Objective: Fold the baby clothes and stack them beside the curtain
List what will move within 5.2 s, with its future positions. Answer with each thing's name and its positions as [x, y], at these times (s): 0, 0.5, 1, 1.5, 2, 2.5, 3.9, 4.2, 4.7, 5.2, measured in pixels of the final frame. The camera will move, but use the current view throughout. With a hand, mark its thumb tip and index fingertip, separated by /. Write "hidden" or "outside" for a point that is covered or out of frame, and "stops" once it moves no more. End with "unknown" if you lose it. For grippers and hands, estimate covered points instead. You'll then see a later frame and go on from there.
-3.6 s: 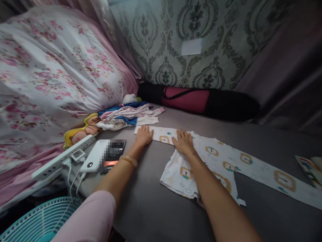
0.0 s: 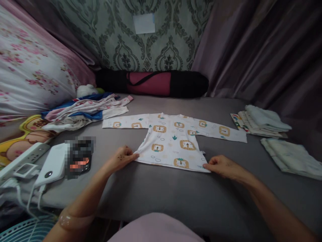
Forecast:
left hand: [140, 154]/[129, 161] [158, 139]/[160, 137] [178, 127]/[183, 121] [179, 130]/[182, 124] [181, 135]/[183, 126] [152, 122]/[156, 121] [149, 123]/[154, 121] [163, 147]/[165, 139] [158, 161]/[161, 145] [153, 155]/[160, 151]
right hand: [201, 165]/[210, 170] [188, 138]/[184, 137] [177, 135]/[175, 129] [174, 158]/[170, 144] [178, 201]/[168, 173] [159, 128]/[158, 122] [143, 187]/[132, 177] [172, 139]/[172, 131] [170, 166]/[164, 152] [178, 177]/[169, 171]

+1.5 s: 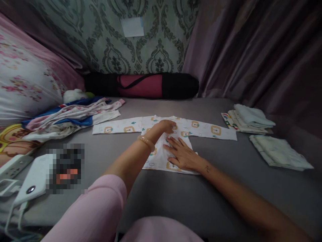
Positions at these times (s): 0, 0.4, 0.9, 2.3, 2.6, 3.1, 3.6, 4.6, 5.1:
white lion-print baby shirt: [169, 143] [169, 143] [164, 144] [163, 145] [163, 144] [163, 144] [164, 142] [163, 144] [162, 145]
left hand: [172, 132]/[176, 125] [175, 137]/[176, 128] [145, 125]/[149, 123] [142, 126]/[147, 124] [156, 150]/[159, 141] [152, 165]/[155, 148] [146, 159]/[153, 155] [123, 126]/[120, 121] [113, 125]/[111, 121]
right hand: [168, 160]/[164, 147] [172, 206]/[161, 177] [152, 131]/[151, 125] [136, 194]/[124, 185] [166, 142]/[165, 133] [164, 169]/[157, 155] [172, 181]/[162, 175] [185, 126]/[189, 122] [211, 132]/[212, 127]

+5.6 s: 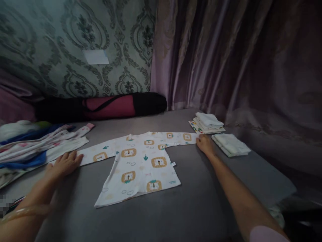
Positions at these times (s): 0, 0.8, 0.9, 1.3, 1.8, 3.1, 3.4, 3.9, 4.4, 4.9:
right hand: [197, 138]/[198, 136] [196, 126]/[197, 126] [196, 121]/[197, 121] [178, 110]/[178, 110] [155, 115]/[156, 115] [159, 125]/[156, 125] [150, 135]/[148, 131] [134, 145]/[135, 137] [143, 142]/[149, 133] [154, 140]/[158, 133]

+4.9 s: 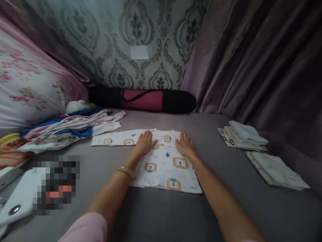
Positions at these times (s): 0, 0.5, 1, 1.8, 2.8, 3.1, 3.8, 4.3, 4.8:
left hand: [156, 140]/[152, 133] [102, 136]/[96, 136] unknown
right hand: [177, 139]/[182, 133] [162, 138]/[163, 131] [140, 138]/[143, 132] [138, 139]/[141, 132] [172, 133]/[172, 133] [176, 134]/[176, 133] [182, 137]/[183, 134] [158, 136]/[157, 130] [161, 140]/[164, 132]

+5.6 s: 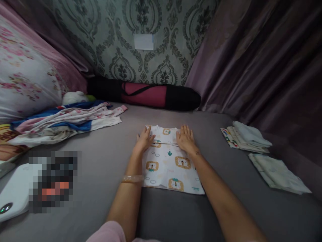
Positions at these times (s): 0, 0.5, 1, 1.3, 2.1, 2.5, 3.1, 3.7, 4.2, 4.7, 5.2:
white lion-print baby shirt: [167, 157] [168, 158] [167, 158] [166, 158] [165, 156] [166, 157] [169, 158] [168, 159] [169, 148] [170, 142] [169, 137]
left hand: [153, 136]/[151, 128] [150, 140]/[150, 134] [147, 140]/[148, 133] [143, 138]/[148, 135] [141, 135]/[142, 136] [145, 141]/[142, 147] [137, 171]/[137, 160] [130, 183]/[135, 170] [134, 151]/[134, 152] [140, 130]/[141, 129] [144, 125]/[144, 124]
right hand: [178, 133]/[182, 127] [176, 133]/[181, 128] [166, 135]/[169, 128] [153, 135]/[155, 127] [144, 135]/[147, 127] [174, 170]/[172, 156] [203, 198]/[196, 185] [205, 192]/[198, 189] [207, 165]/[204, 162] [200, 139]/[200, 136] [195, 130]/[193, 128]

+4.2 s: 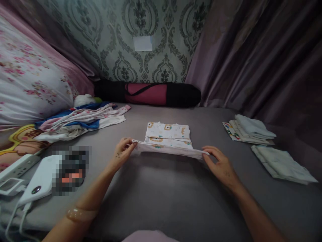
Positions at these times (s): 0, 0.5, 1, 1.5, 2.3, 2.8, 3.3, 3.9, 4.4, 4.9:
white lion-print baby shirt: [169, 140] [170, 136] stops
left hand: [136, 143]/[137, 145] [142, 125]/[143, 125] [146, 121]/[146, 120] [148, 122]/[147, 124] [148, 138]/[146, 138] [149, 137]/[148, 136] [150, 134]/[149, 134] [150, 136]/[146, 140] [146, 134]/[141, 141] [147, 129]/[147, 129]
right hand: [204, 154]/[202, 152] [199, 131]/[199, 129] [195, 123]/[194, 122] [191, 125]/[192, 126] [192, 145]/[193, 145] [189, 142]/[191, 142] [190, 142]/[190, 143] [190, 143]/[190, 144] [191, 142]/[191, 147] [190, 134]/[188, 134]

